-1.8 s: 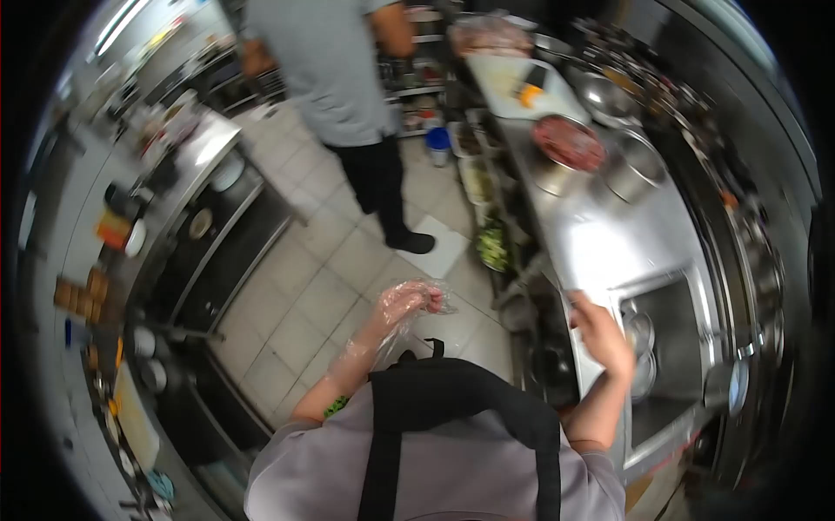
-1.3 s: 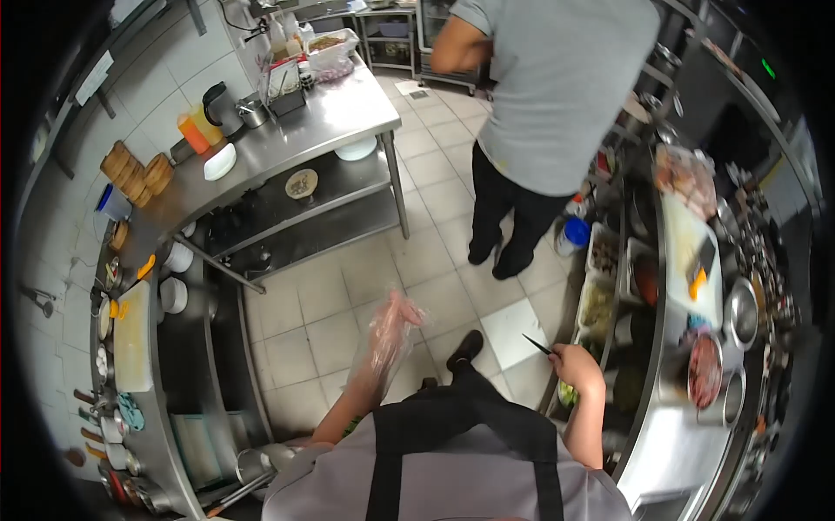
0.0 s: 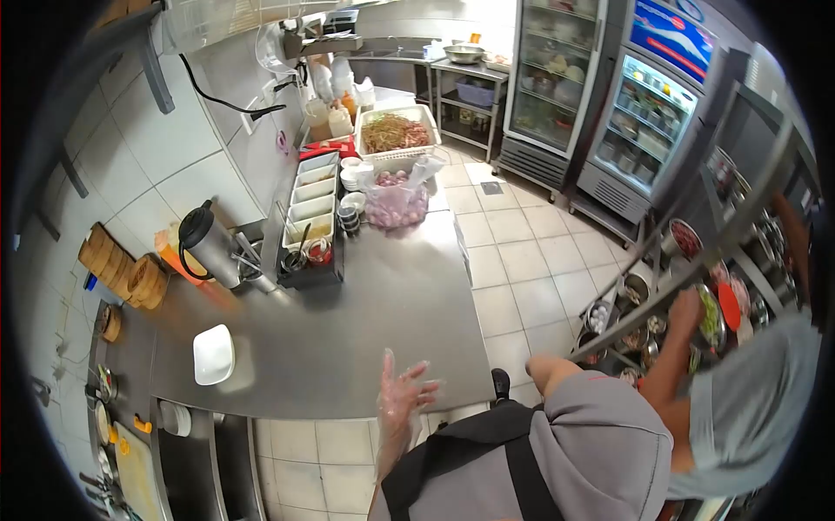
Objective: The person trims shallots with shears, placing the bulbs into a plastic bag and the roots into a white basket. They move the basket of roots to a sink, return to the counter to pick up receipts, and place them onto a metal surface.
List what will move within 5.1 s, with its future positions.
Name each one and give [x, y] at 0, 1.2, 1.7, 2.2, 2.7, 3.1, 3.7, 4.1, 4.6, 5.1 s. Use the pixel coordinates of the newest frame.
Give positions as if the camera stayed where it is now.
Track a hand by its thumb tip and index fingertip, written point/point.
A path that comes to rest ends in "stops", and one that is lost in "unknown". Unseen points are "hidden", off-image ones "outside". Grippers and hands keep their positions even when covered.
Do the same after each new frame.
small black-handled knife: hidden [522, 247] [510, 168] [437, 86] [410, 100] [372, 117] [368, 89] [393, 85] [386, 86] [376, 87]
plastic bag of peeled shallots: [395, 199] [395, 199] [407, 162] [398, 176] [425, 106] stops
bunch of dried shallot stalks: [385, 130] [385, 130] [385, 130] [385, 130] [385, 130] [378, 125] [380, 103] [385, 85] [382, 86] [387, 110]
left hand: [410, 386]/[386, 357] [453, 202]/[429, 200] [403, 140]/[398, 144] [379, 166]/[365, 165] [427, 117]/[410, 111] [390, 123]/[372, 125] [401, 111]/[377, 107] [401, 100]/[388, 101] [401, 104]/[396, 105] [388, 135]/[382, 141]
right hand: [533, 383]/[529, 376] [531, 250]/[526, 251] [516, 173]/[510, 168] [445, 91]/[439, 89] [415, 99]/[406, 100] [384, 122]/[370, 120] [379, 98]/[368, 98] [379, 79]/[372, 79] [374, 79]/[368, 79] [381, 91]/[377, 94]

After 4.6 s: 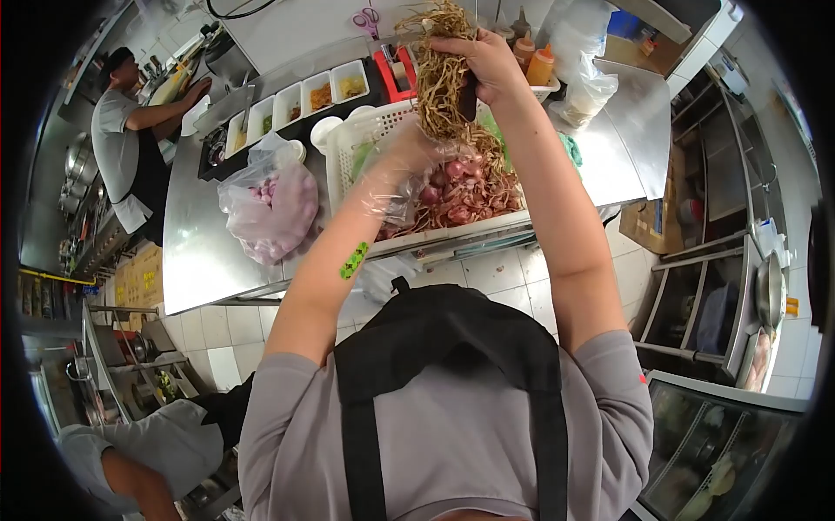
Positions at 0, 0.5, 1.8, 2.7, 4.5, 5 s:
small black-handled knife: [470, 81] [526, 77] [461, 130] [476, 129] hidden hidden
bunch of dried shallot stalks: [444, 72] [471, 124] [445, 169] [440, 161] [452, 153] [449, 145]
left hand: [467, 144]/[466, 136] [430, 151]/[419, 148] [439, 156]/[421, 133] [442, 150]/[437, 130] [434, 145]/[436, 148] [429, 146]/[427, 152]
right hand: [437, 42]/[435, 35] [509, 89]/[519, 89] [473, 167]/[468, 142] [483, 155]/[472, 140] [485, 163]/[486, 156] [466, 158]/[470, 155]

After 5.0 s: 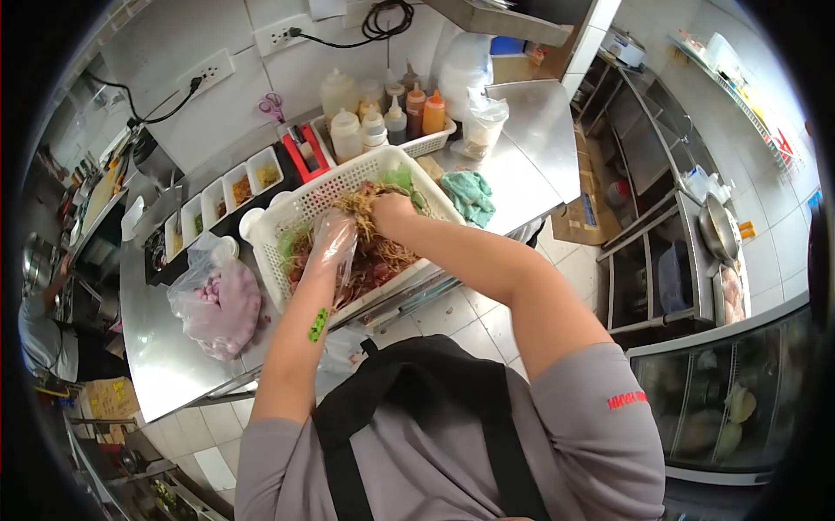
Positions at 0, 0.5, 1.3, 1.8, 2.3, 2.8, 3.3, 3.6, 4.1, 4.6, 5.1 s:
small black-handled knife: hidden hidden [415, 177] [377, 176] [373, 173] [369, 175] [365, 178] [380, 164] [351, 150] [323, 182] [306, 313]
bunch of dried shallot stalks: [364, 212] [370, 220] [343, 183] [313, 146] [323, 221] [347, 221] [297, 238] [285, 247] [275, 236] [277, 234] [218, 233]
white plastic basket of shallots: [352, 237] [352, 237] [352, 237] [352, 237] [352, 237] [352, 237] [352, 237] [349, 244] [333, 249] [346, 250] [352, 244]
left hand: [347, 218]/[346, 223] [344, 232]/[340, 233] [346, 193]/[331, 170] [290, 142]/[288, 135] [290, 194]/[302, 180] [344, 210]/[350, 200] [267, 222]/[272, 215] [268, 244]/[266, 236] [275, 235]/[272, 224] [267, 230]/[269, 219] [219, 236]/[218, 222]
right hand: [381, 222]/[385, 217] [389, 205]/[395, 199] [436, 173]/[456, 173] [400, 184]/[400, 170] [388, 182]/[396, 173] [365, 186]/[372, 182] [390, 204]/[395, 190] [389, 186]/[395, 177] [334, 187]/[348, 168] [314, 232]/[321, 210] [319, 321]/[311, 312]

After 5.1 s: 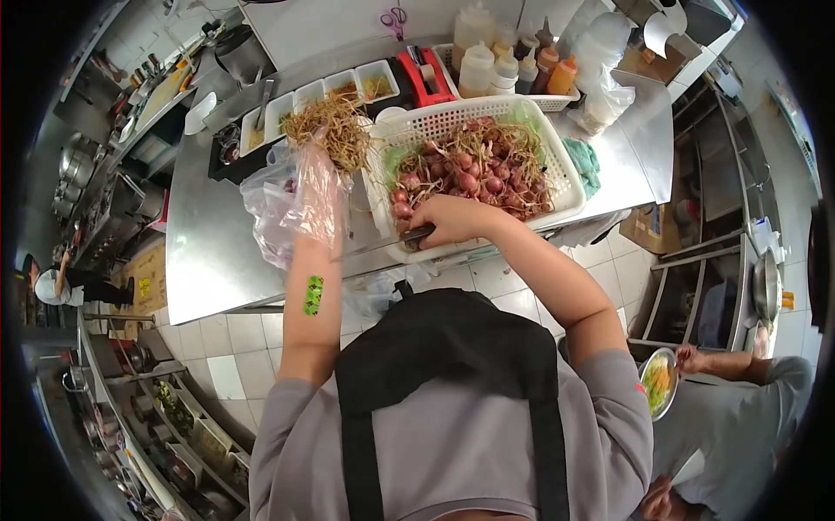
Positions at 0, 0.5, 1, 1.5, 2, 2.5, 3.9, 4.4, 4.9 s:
small black-handled knife: [402, 237] [461, 86] [474, 100] [509, 166] [513, 170] [513, 170] hidden hidden hidden
bunch of dried shallot stalks: [331, 128] [353, 135] [427, 152] [391, 129] [451, 144] stops
short paper receipt: hidden hidden hidden hidden hidden hidden [695, 115] [616, 60] [595, 49]
long strip of paper receipts: [665, 20] [665, 20] [665, 20] [665, 20] [665, 20] outside [665, 139] [631, 126] [649, 136]
left hand: [334, 130]/[332, 116] [348, 131]/[349, 125] [426, 152]/[422, 125] [385, 149]/[379, 135] [438, 151]/[430, 103] [596, 100]/[573, 92] [674, 128]/[670, 130] [649, 124]/[638, 126] [660, 129]/[651, 135]
right hand: [425, 248]/[415, 236] [458, 128]/[461, 130] [483, 118]/[489, 117] [524, 161]/[525, 147] [701, 52]/[701, 47] unknown

